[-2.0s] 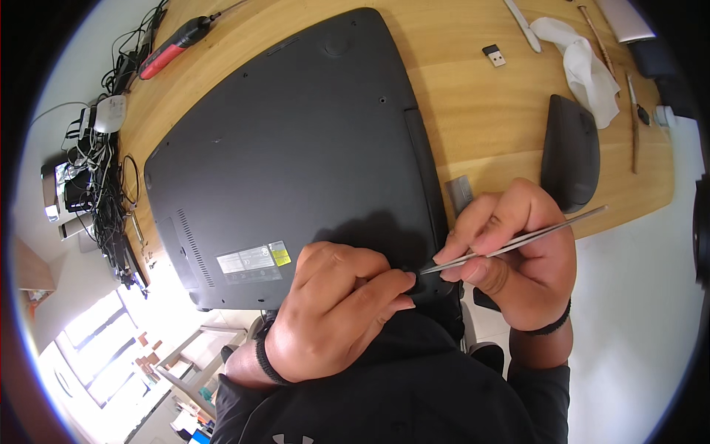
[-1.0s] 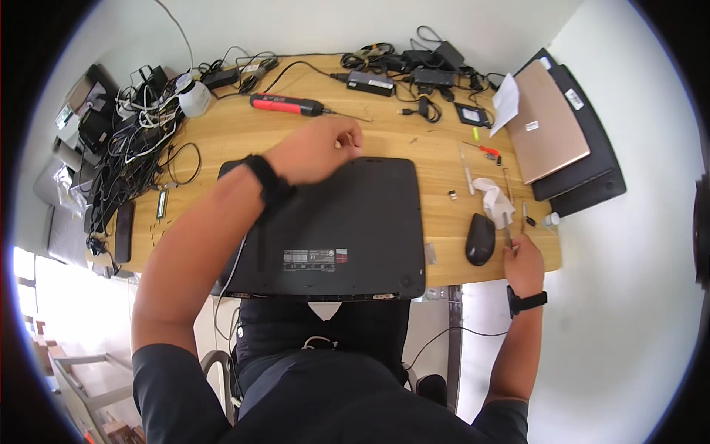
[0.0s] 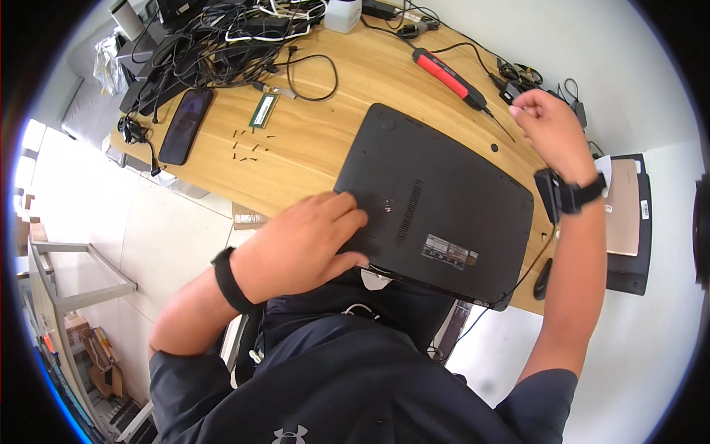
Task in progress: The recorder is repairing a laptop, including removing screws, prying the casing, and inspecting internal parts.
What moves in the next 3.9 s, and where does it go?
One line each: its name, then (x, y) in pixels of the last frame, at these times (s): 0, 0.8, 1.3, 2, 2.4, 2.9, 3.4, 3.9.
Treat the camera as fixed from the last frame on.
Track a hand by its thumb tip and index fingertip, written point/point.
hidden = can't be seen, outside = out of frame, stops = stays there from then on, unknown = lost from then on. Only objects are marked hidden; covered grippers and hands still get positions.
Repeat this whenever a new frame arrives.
metal tweezers: (562, 295) (558, 298) (600, 304) (406, 263) (400, 276) (398, 278) (409, 232) (405, 248)
left hand: (367, 256)/(366, 227) (354, 276)/(355, 232) (368, 267)/(353, 229) (363, 271)/(350, 234) (357, 273)/(351, 236) (356, 274)/(351, 234) stops
right hand: (514, 111)/(519, 109) (567, 287)/(568, 294) (603, 305)/(601, 295) (386, 254)/(401, 250) (380, 265)/(393, 262) (369, 256)/(377, 256) (393, 222)/(400, 222) (390, 237)/(403, 231)

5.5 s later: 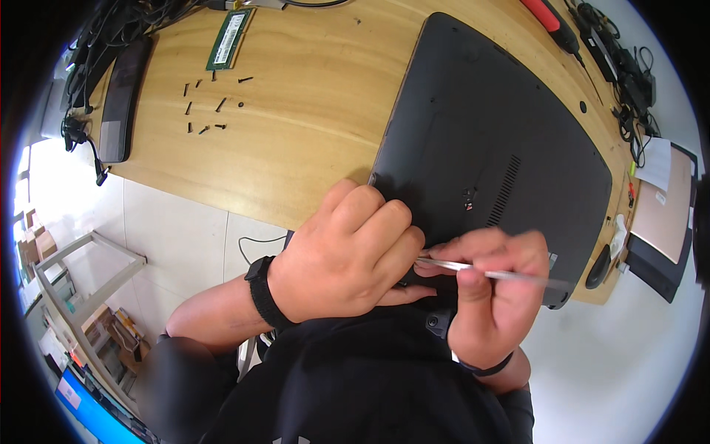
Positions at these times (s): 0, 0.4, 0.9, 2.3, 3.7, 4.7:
metal tweezers: (493, 273) (494, 229) (494, 231) (491, 236) stops
right hand: (455, 268)/(481, 260) (475, 224)/(484, 222) (473, 226)/(482, 223) (467, 230)/(478, 228) (466, 233)/(481, 230) (461, 231)/(473, 233)

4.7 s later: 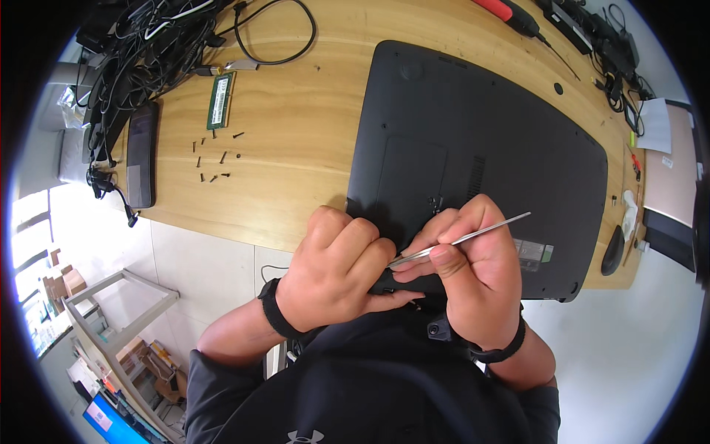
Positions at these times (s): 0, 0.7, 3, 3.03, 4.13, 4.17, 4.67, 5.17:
metal tweezers: (459, 240) (471, 242) (475, 15) stops
red and black electric screwdriver: (505, 11) (505, 11) hidden hidden (636, 400) (637, 399) (651, 361) (649, 346)
left hand: (405, 290)/(387, 250) (406, 286)/(385, 251) (448, 41)/(416, 35) (453, 63)/(418, 54) (401, 21)/(387, 5) (397, 20)/(384, 6) (362, 4)/outside (318, 186)/(336, 163)
right hand: (435, 237)/(447, 236) (460, 231)/(466, 231) unknown

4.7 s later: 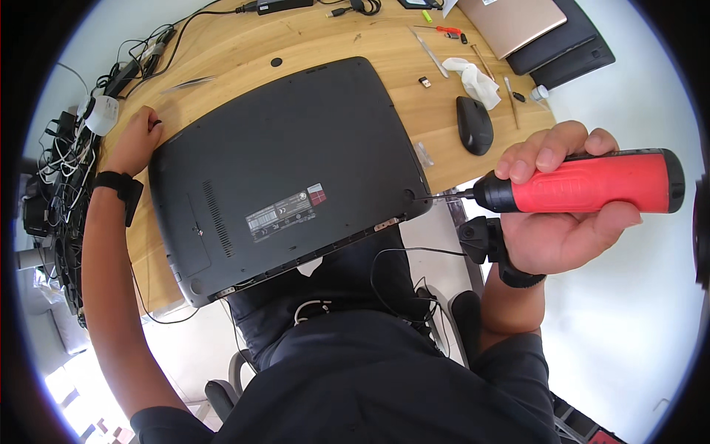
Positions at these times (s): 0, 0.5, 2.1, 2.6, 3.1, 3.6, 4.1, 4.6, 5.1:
red and black electric screwdriver: (580, 184) (547, 170) hidden hidden hidden (558, 163) (559, 144) (571, 142) (621, 122)
round black rubber foot: (156, 122) hidden hidden (198, 288) stops
left hand: (156, 124)/(151, 119) (155, 258)/(154, 241) (202, 300)/(200, 283) (201, 295)/(197, 281) (201, 293)/(197, 285) (249, 304)/(221, 267) (402, 203)/(403, 192) stops
right hand: (640, 239)/(590, 137) (633, 194)/(572, 118) unknown

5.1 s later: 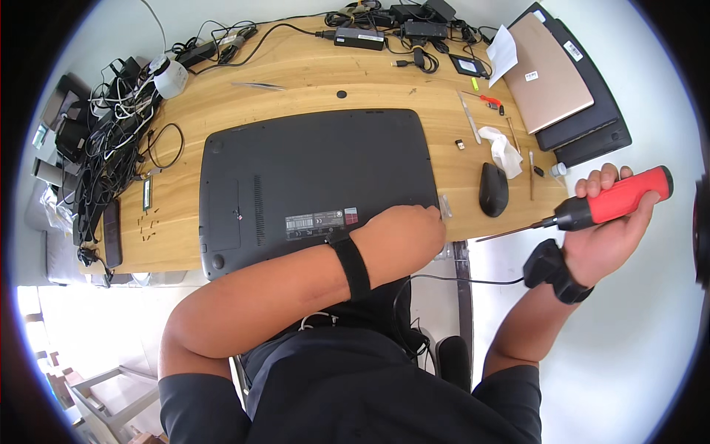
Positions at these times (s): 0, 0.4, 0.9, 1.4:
red and black electric screwdriver: (616, 199) (576, 145) (498, 120) (507, 124)
right hand: (655, 197)/(621, 171) (566, 128)/(569, 133) (491, 133)/(507, 132) (507, 146)/(516, 135)

